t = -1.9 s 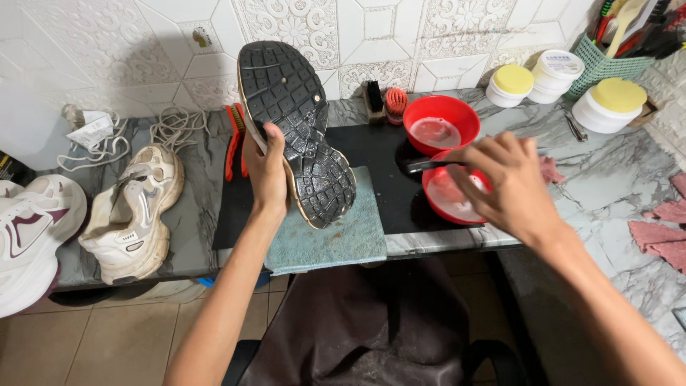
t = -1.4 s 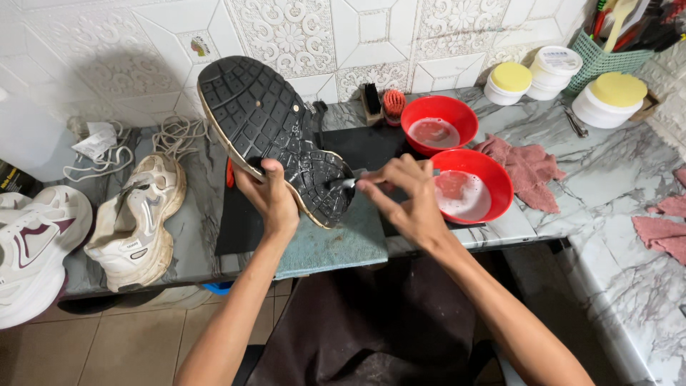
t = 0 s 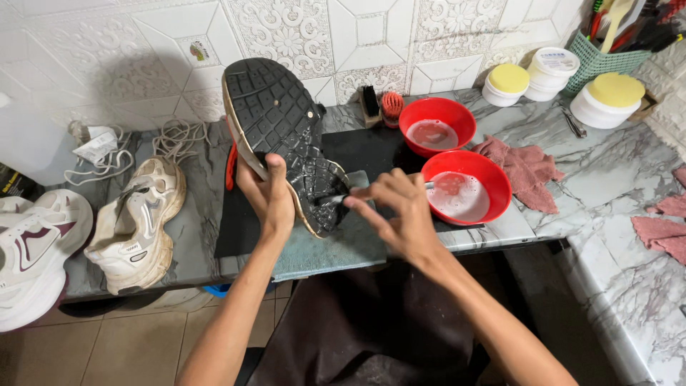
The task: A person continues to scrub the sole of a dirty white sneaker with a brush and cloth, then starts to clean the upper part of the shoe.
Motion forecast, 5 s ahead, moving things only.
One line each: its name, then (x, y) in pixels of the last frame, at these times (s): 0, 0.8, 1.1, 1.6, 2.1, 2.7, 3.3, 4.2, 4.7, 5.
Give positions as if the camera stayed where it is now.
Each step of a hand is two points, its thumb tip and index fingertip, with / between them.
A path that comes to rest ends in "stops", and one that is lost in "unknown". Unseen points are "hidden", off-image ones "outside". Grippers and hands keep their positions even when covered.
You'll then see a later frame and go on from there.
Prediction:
white sneaker with black sole: (285, 145) (288, 146) (284, 151) (285, 151) (293, 152) (282, 152) (307, 160) (282, 152) (261, 136) (259, 136)
thin black scrub brush: (370, 194) (361, 207) (364, 208) (385, 174) (388, 172) (376, 200) (370, 196) (372, 182) (342, 224) (347, 216)
left hand: (277, 160)/(254, 142) (272, 160)/(258, 140) (264, 157)/(256, 137) (258, 169)/(258, 148) (260, 159)/(276, 159) (243, 150)/(258, 164) (279, 139)/(282, 170) (247, 128)/(253, 158) (217, 136)/(235, 128) (224, 139)/(219, 127)
right hand: (348, 211)/(352, 205) (332, 229)/(337, 224) (335, 228)/(342, 222) (363, 193)/(367, 186) (365, 188)/(372, 183) (354, 218)/(372, 220) (354, 215)/(359, 212) (356, 203)/(365, 198) (316, 228)/(320, 227) (333, 218)/(335, 223)

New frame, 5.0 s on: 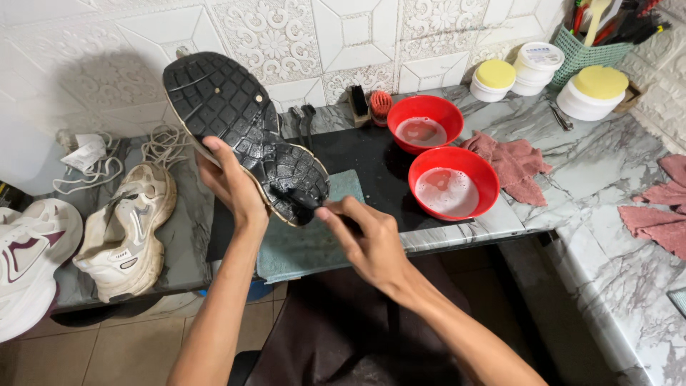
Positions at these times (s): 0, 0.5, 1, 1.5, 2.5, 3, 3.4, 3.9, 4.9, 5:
white sneaker with black sole: (245, 138) (244, 130) (228, 130) (228, 140) (244, 155) (252, 161) (244, 147) (260, 148) (247, 146) (251, 148)
thin black scrub brush: (334, 214) (320, 213) (330, 226) (349, 205) (335, 205) (332, 208) (354, 197) (365, 182) (347, 210) (347, 210)
pink cloth: (510, 164) (510, 164) (510, 164) (510, 164) (510, 164) (510, 164) (510, 164) (510, 164) (493, 148) (495, 151)
left hand: (210, 142)/(205, 131) (213, 144)/(211, 137) (206, 150)/(192, 143) (202, 152)/(198, 156) (220, 174)/(202, 161) (221, 180)/(208, 163) (208, 160)/(216, 147) (216, 119)/(225, 120) (203, 130)/(225, 122) (207, 126)/(235, 122)
right hand: (320, 218)/(323, 223) (307, 217)/(309, 221) (325, 235)/(324, 237) (344, 212)/(345, 215) (303, 227)/(322, 225) (306, 226)/(309, 222) (331, 219)/(342, 220) (344, 201)/(348, 199) (485, 165)/(493, 130) (489, 175)/(496, 165)

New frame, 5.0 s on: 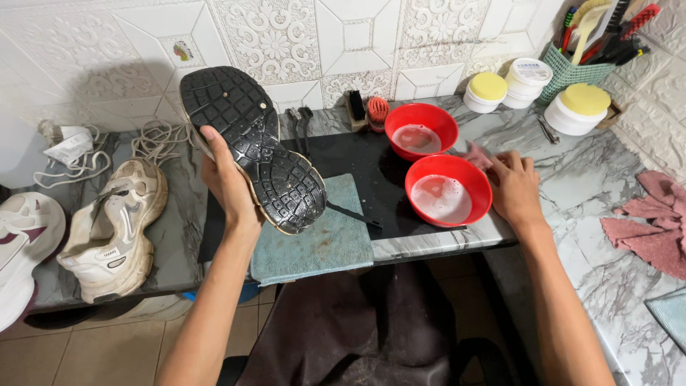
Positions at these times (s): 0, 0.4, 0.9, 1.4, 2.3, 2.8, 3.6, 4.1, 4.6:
white sneaker with black sole: (252, 148) (275, 146) (266, 128) (266, 120) (280, 143) (289, 139) (265, 159) (235, 143) (223, 142)
pink cloth: (488, 161) (436, 156) (316, 194) (315, 209) (353, 176) (328, 215) (364, 213) (378, 224) (370, 227)
left hand: (210, 124)/(236, 121) (234, 140)/(248, 134) (236, 141)/(252, 130) (227, 138)/(243, 131) (266, 161)/(263, 149) (278, 173)/(275, 157) (231, 167)/(243, 162) (186, 154)/(210, 143) (159, 114)/(192, 90)
right hand: (480, 184)/(487, 175) (439, 155)/(448, 129) (311, 219)/(306, 215) (309, 227)/(307, 227) (337, 177)/(343, 168) (322, 208)/(320, 201) (357, 196)/(351, 188) (382, 220)/(379, 206) (379, 211)/(377, 201)

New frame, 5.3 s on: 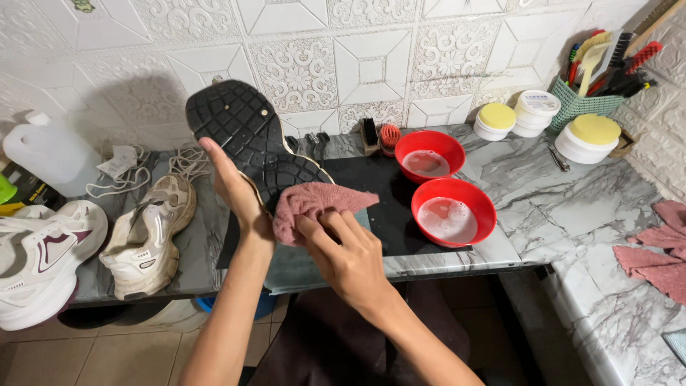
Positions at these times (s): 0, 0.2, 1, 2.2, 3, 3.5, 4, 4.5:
white sneaker with black sole: (253, 150) (237, 154) (293, 171) (307, 210) (302, 206) (308, 209) (317, 199) (282, 208)
pink cloth: (313, 207) (338, 207) (299, 201) (339, 151) (296, 197) (358, 189) (274, 263) (544, 177)
left hand: (206, 144)/(215, 145) (182, 129)/(208, 127) (265, 183)/(271, 205) (248, 180)/(283, 204) (263, 187)/(287, 201) (260, 193)/(293, 210) (268, 211)/(286, 195) (231, 189)/(248, 169)
right hand: (311, 234)/(299, 230) (348, 226)/(342, 227) (307, 241)/(307, 223) (351, 192)/(329, 165) (313, 248)/(286, 234) (384, 221)/(371, 183) (304, 282)/(273, 256) (569, 202)/(578, 153)

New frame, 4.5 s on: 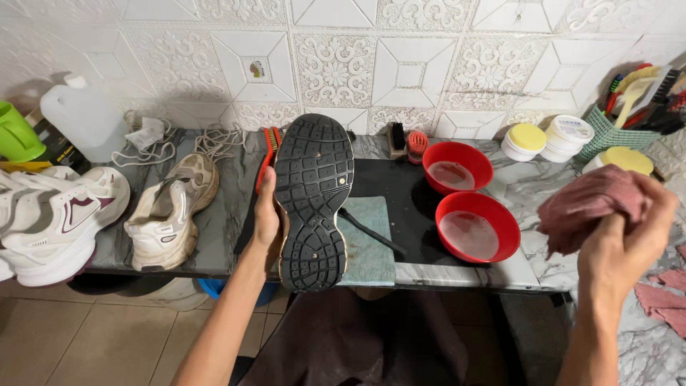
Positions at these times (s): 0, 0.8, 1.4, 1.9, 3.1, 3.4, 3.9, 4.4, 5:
white sneaker with black sole: (313, 202) (304, 172) (306, 154) (335, 161) (347, 166) stops
thin black scrub brush: (367, 231) (360, 224) (469, 159) (482, 158) (376, 213) (353, 216) (380, 220) (362, 223) (373, 217)
pink cloth: (587, 206) (535, 213) stops
left hand: (269, 176)/(283, 158) (270, 174)/(272, 152) (268, 152)/(297, 140) (300, 149)/(308, 133) (326, 145)/(338, 144) (322, 144)/(331, 157) (329, 147)/(322, 174) (329, 146)/(324, 173) (327, 146)/(332, 165)
right hand: (612, 235)/(628, 187) (370, 244)/(372, 232) (491, 164)/(492, 166) (496, 174)/(498, 174) (379, 231)/(399, 227) (344, 232)/(360, 234) (371, 232)/(388, 237) (355, 234)/(372, 239) (365, 228)/(381, 227)

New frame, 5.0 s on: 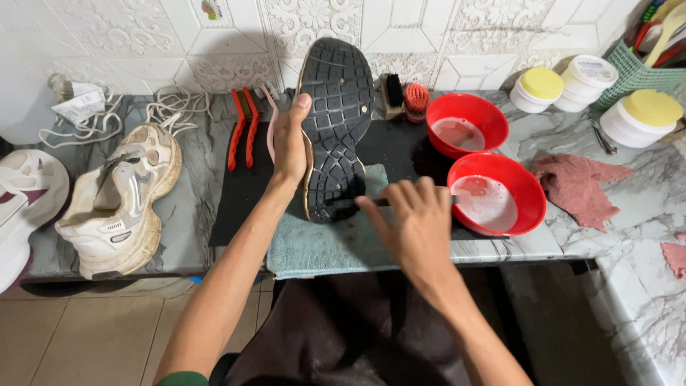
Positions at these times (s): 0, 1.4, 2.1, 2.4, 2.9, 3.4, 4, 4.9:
white sneaker with black sole: (334, 131) (341, 135) (346, 136) (344, 136) (340, 131) (342, 130) (353, 134) (352, 131)
thin black scrub brush: (388, 202) (534, 155) (444, 104) (422, 112) (496, 120) (524, 177) (417, 83) (443, 37)
left hand: (310, 104)/(318, 129) (295, 101)/(318, 104) (303, 106)/(313, 145) (306, 103)/(310, 144) (294, 107)/(324, 103) (304, 121)/(313, 93) (328, 116)/(345, 87) (319, 112)/(335, 81)
right hand: (364, 206)/(385, 204) (552, 178)/(531, 156) (420, 119)/(424, 120) (412, 129)/(417, 121) (497, 128)/(485, 121) (530, 195)/(518, 178) (392, 120)/(395, 117) (417, 68)/(430, 57)

